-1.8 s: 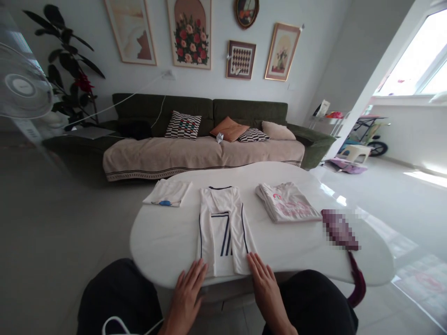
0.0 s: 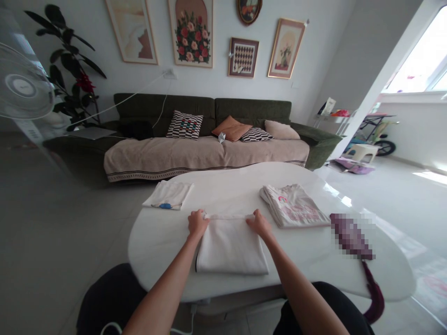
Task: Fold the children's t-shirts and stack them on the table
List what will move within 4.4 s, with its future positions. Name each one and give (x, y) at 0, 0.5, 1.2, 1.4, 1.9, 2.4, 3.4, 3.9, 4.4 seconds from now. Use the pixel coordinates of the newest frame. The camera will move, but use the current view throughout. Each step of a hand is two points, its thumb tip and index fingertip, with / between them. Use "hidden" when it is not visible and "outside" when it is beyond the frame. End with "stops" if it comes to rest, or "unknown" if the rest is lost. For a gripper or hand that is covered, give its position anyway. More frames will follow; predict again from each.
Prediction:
white number 7 jersey with navy trim: (230, 245) (237, 207) (228, 236) (231, 241) (232, 250) (228, 248) (228, 248) (236, 252) (281, 203)
left hand: (210, 220)/(207, 215) (206, 196)/(206, 188) (236, 278)/(241, 261) (227, 276)/(240, 273) (201, 245)/(204, 231) (218, 251)/(212, 234) (218, 241)/(216, 227) (215, 257)/(216, 246) (262, 206)/(256, 189)
right hand: (249, 220)/(252, 217) (265, 199)/(267, 191) (261, 242)/(255, 236) (261, 252)/(256, 247) (218, 297)/(204, 282) (239, 241)/(239, 226) (250, 249)/(254, 234) (261, 253)/(260, 250) (301, 203)/(296, 199)

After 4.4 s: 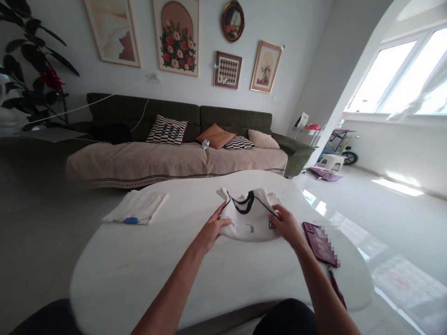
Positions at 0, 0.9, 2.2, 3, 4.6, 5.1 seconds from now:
white number 7 jersey with navy trim: (249, 218) (267, 221) stops
white t-shirt with blue cartoon print: (138, 207) (137, 208) (225, 287) (215, 269) (196, 248) (191, 261)
left hand: (231, 220)/(228, 202) (148, 222)/(150, 223) (167, 206)/(168, 208) (199, 257)/(213, 250) outside/(54, 197) (117, 189)/(107, 186)
right hand: (271, 216)/(268, 210) (267, 245)/(267, 235) unknown

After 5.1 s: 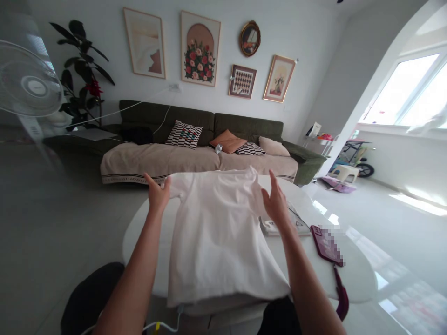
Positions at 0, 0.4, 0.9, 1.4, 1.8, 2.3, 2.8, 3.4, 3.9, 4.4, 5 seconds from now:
white t-shirt with blue cartoon print: (220, 237) (220, 210) (213, 231) (213, 233) (218, 245) (219, 254) (218, 255) (218, 230) (223, 180) (207, 224) (216, 212)
left hand: (169, 178)/(160, 175) (205, 243)/(201, 235) (191, 287)/(193, 279) (180, 281)/(184, 280) (168, 270)/(167, 267) (164, 267)/(162, 262) (168, 265)/(172, 261) (168, 231)/(174, 229) (139, 160)/(145, 155) (157, 153)/(159, 151) (172, 225)/(181, 223)
right hand: (266, 190)/(269, 174) (247, 254)/(243, 241) (262, 255)/(257, 244) (267, 249)/(264, 249) (282, 262)/(277, 257) (281, 280)/(280, 271) (282, 275)/(279, 274) (279, 232)/(278, 234) (294, 153)/(294, 149) unknown

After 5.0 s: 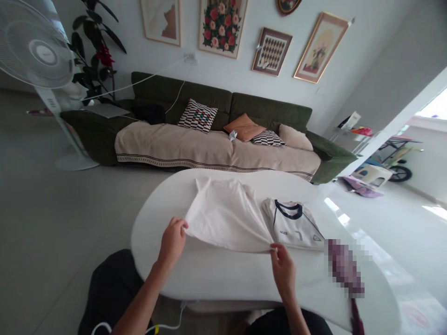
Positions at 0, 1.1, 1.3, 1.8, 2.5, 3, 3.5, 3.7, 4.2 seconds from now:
white t-shirt with blue cartoon print: (226, 217) (210, 241) stops
left hand: (178, 229)/(187, 228) (202, 221)/(198, 212) (211, 215)/(207, 207) unknown
right hand: (274, 250)/(272, 246) (259, 282)/(257, 289) (256, 239)/(252, 242) (242, 206)/(243, 203) (236, 205)/(233, 201) (231, 206)/(235, 199) (231, 205)/(236, 198) unknown

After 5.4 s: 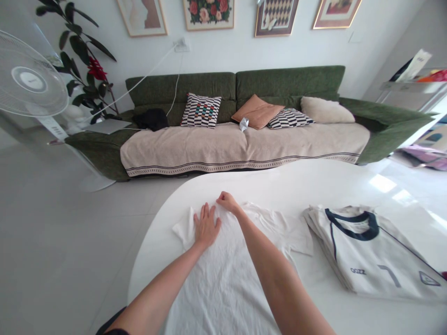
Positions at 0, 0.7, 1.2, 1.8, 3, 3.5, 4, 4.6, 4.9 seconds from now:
white t-shirt with blue cartoon print: (230, 270) (231, 271) (230, 272) (234, 275) (245, 274) (243, 273) (240, 273) stops
left hand: (218, 219)/(214, 207) (218, 219)/(216, 206) (218, 219)/(216, 206) (219, 219)/(217, 207) (255, 202)/(253, 202) (253, 201)/(250, 201) (252, 201)/(250, 199) stops
right hand: (218, 201)/(219, 202) (218, 200)/(218, 200) (214, 202)/(217, 200) (250, 212)/(250, 204) unknown

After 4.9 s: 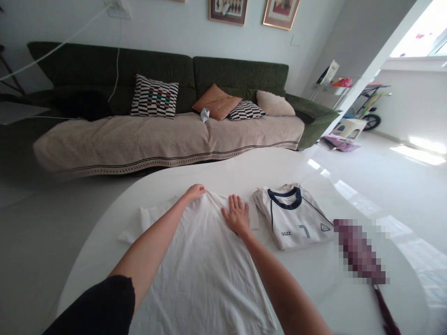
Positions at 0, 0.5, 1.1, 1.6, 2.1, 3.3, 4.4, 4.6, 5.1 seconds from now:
white t-shirt with blue cartoon print: (199, 262) (199, 263) (198, 264) (198, 264) (198, 264) (198, 264) (205, 270) (209, 269) (216, 268)
left hand: (208, 191)/(206, 190) (209, 192)/(205, 192) (215, 203)/(214, 193) (224, 216)/(219, 202) (225, 219)/(219, 203) outside outside outside outside

